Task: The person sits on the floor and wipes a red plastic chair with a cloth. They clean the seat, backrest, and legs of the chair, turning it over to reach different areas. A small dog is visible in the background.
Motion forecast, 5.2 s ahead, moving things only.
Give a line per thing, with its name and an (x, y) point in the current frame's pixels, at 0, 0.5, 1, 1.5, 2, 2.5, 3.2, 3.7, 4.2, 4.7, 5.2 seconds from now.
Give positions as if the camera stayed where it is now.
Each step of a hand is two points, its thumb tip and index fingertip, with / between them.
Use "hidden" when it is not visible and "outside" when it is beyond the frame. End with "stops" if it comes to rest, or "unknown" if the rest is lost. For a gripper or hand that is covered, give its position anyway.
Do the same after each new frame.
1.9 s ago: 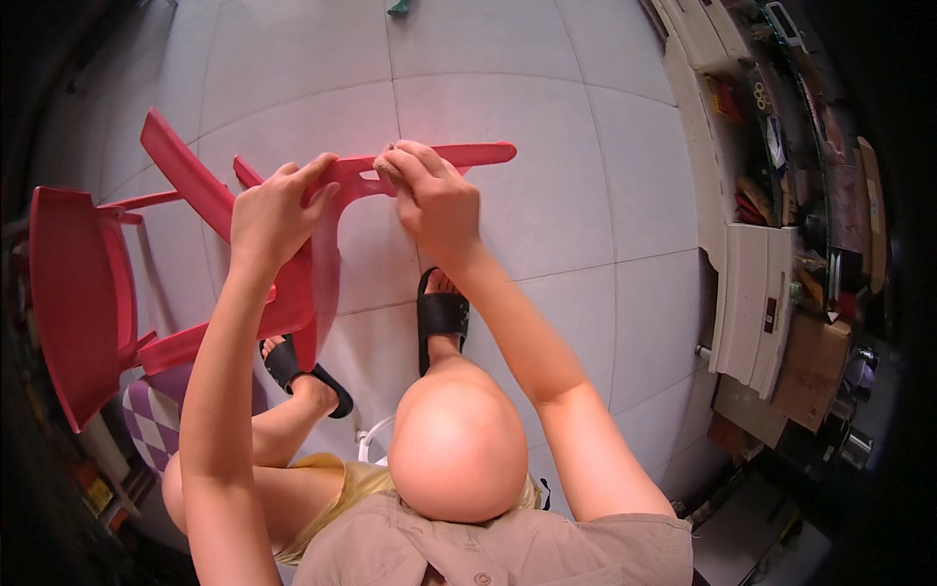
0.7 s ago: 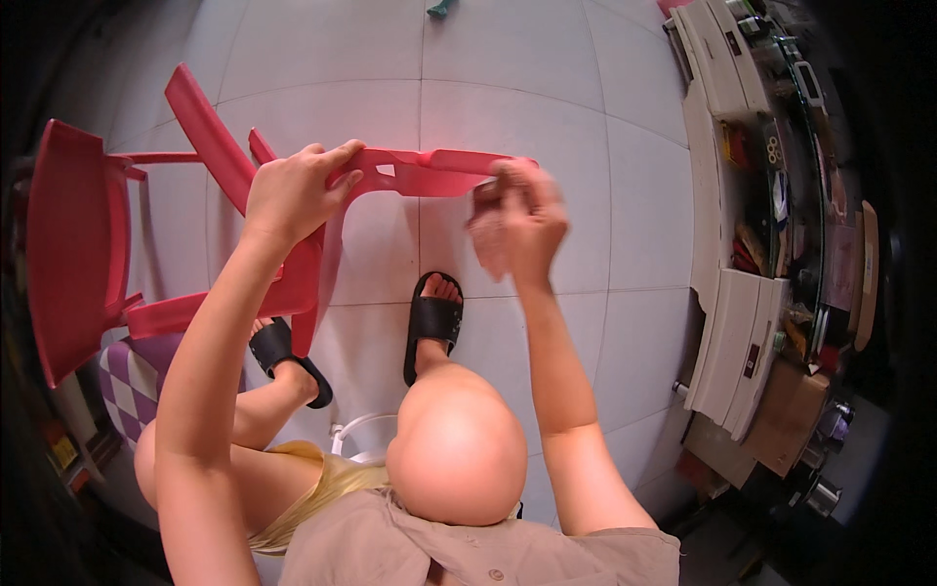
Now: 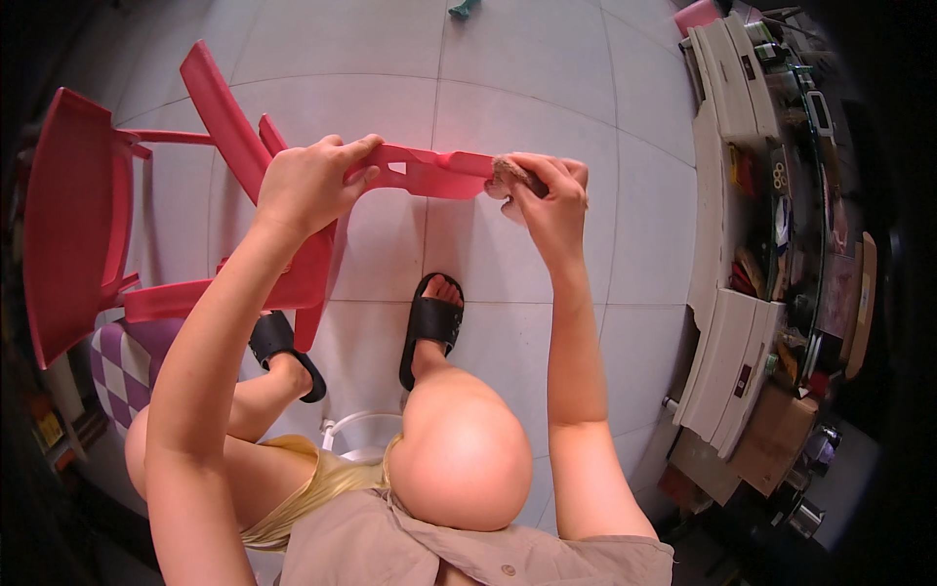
red plastic chair: (325, 240) (325, 238) (324, 240) (327, 235) (340, 228) (336, 223) (335, 220) (336, 220) (339, 223) (331, 226) (328, 230)
pinkish-brown cloth: (507, 185) (498, 188) (479, 182) (497, 183) (523, 201) (487, 192) (523, 201) (513, 200) (464, 186) (534, 211) (524, 222)
right hand: (512, 175)/(510, 161) (478, 157)/(478, 152) (439, 149)/(457, 150) (461, 152)/(478, 155) (505, 174)/(515, 174) (457, 163)/(475, 164) (507, 180)/(518, 166) (485, 168)/(500, 165) (445, 158)/(461, 152) (538, 179)/(543, 174) (541, 185)/(559, 182)

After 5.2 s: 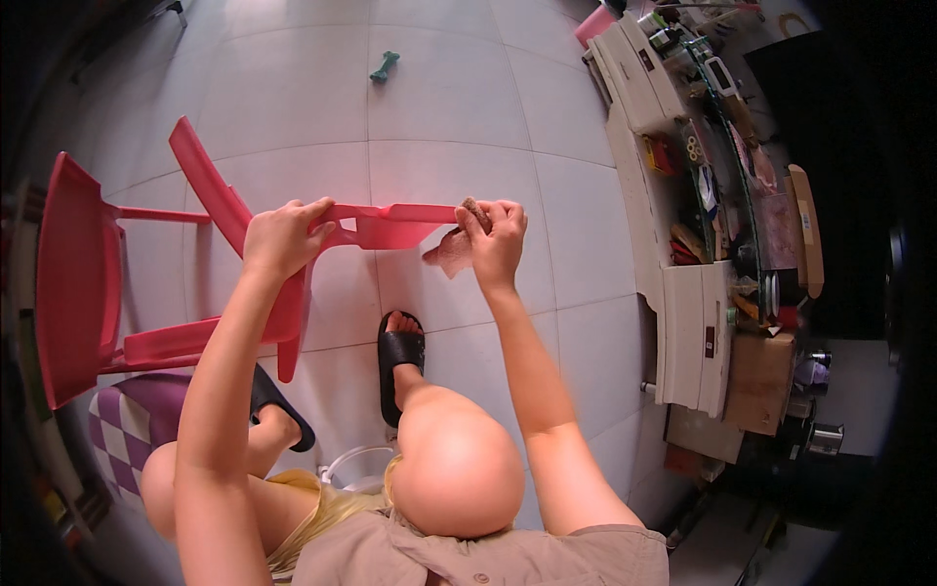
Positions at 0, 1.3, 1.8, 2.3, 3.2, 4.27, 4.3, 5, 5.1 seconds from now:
red plastic chair: (296, 281) (303, 266) (306, 269) (305, 273) (302, 272) (318, 278) (321, 279) (314, 293) (303, 287)
pinkish-brown cloth: (454, 246) (461, 235) (445, 243) (443, 242) (365, 225) (531, 237) (542, 235) hidden hidden
left hand: (329, 223)/(328, 204) (326, 224)/(324, 201) (324, 224)/(322, 198) (323, 223)/(322, 200) (326, 224)/(323, 201) (324, 229)/(329, 185) (324, 227)/(328, 185) (265, 266)/(258, 251) (265, 266)/(254, 245)
right hand: (462, 212)/(476, 207) (463, 226)/(456, 211) (475, 209)/(474, 198) (465, 211)/(466, 200) (380, 232)/(373, 220) (583, 182)/(574, 178) (600, 177)/(590, 172) (101, 230)/(108, 216) (105, 224)/(113, 209)

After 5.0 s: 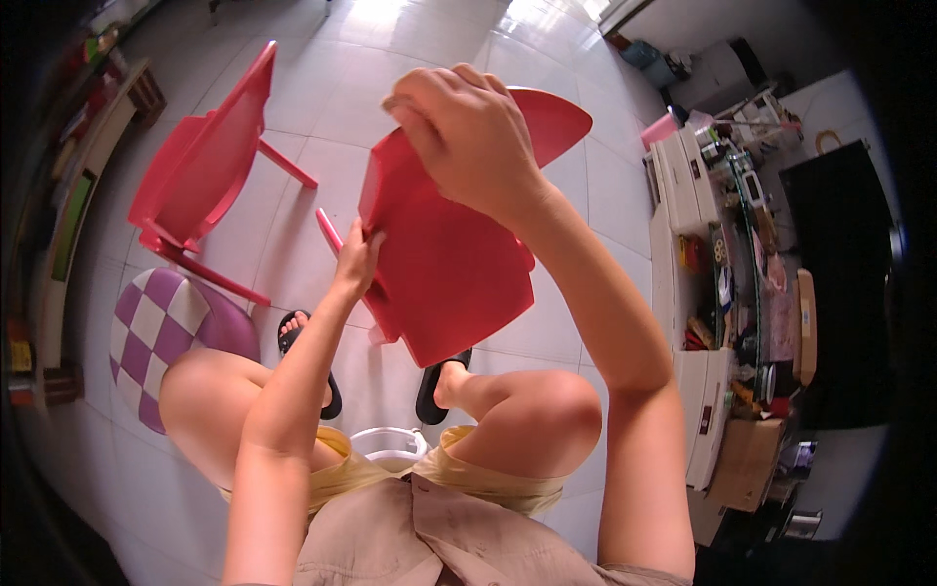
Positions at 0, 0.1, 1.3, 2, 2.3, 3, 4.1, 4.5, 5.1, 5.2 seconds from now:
red plastic chair: (447, 249) (440, 241) (389, 232) (382, 237) (385, 236) (386, 239) (395, 216) (395, 252) (388, 226) (394, 216)
pinkish-brown cloth: hidden hidden (410, 142) (362, 175) (372, 168) (386, 174) (477, 134) (331, 147) (383, 163) (426, 143)
left hand: (380, 232)/(373, 220) (381, 232)/(373, 214) (366, 163)/(354, 159) (363, 168)/(357, 160) (365, 167)/(354, 163) (364, 168)/(355, 162) (367, 172)/(354, 169) (357, 170)/(347, 170) (363, 175)/(352, 170) (364, 174)/(355, 169)
right hand: (403, 104)/(410, 101) (395, 104)/(400, 102) (403, 100)/(396, 76) (346, 139)/(337, 132) (361, 133)/(355, 109) (380, 109)/(372, 103) (481, 68)/(479, 71) (332, 137)/(328, 141) (379, 105)/(379, 93) (426, 79)/(426, 73)

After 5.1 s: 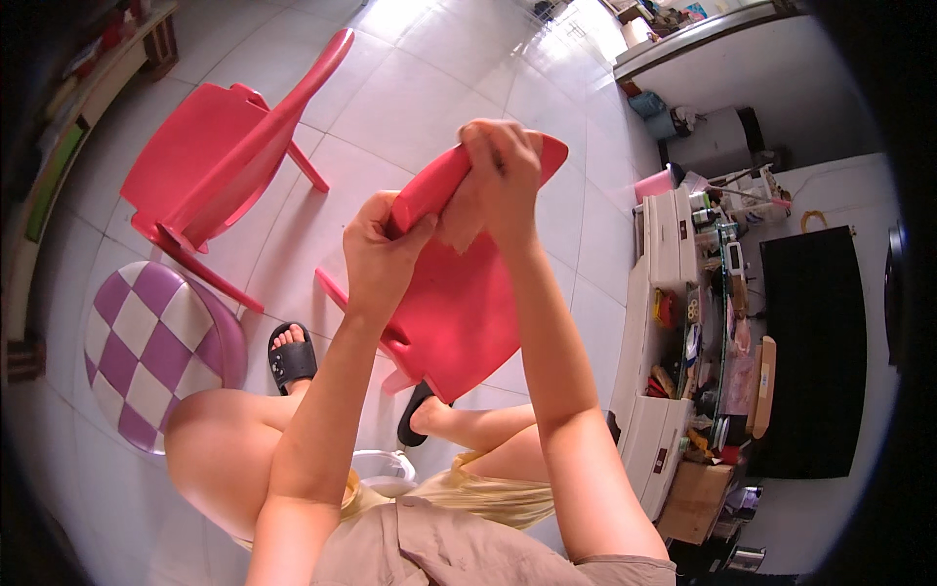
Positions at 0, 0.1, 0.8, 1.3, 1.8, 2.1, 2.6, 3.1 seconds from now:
red plastic chair: (451, 278) (461, 270) (439, 319) (450, 279) (440, 297) stops
pinkish-brown cloth: (461, 214) (495, 195) (429, 211) (489, 206) (442, 226) (451, 241) (437, 247) (456, 242)
left hand: (432, 218)/(423, 210) (436, 218)/(427, 210) (404, 223)/(379, 225) (413, 231)/(393, 223) (420, 240)/(405, 223) (418, 243)/(400, 233) (413, 242)/(384, 202) (411, 243)/(384, 192)
right hand: (471, 150)/(473, 136) (513, 130)/(512, 122) (423, 177)/(421, 171) (515, 136)/(507, 135) (447, 175)/(441, 173) (454, 176)/(451, 169) (428, 195)/(422, 189) (449, 169)/(443, 169)

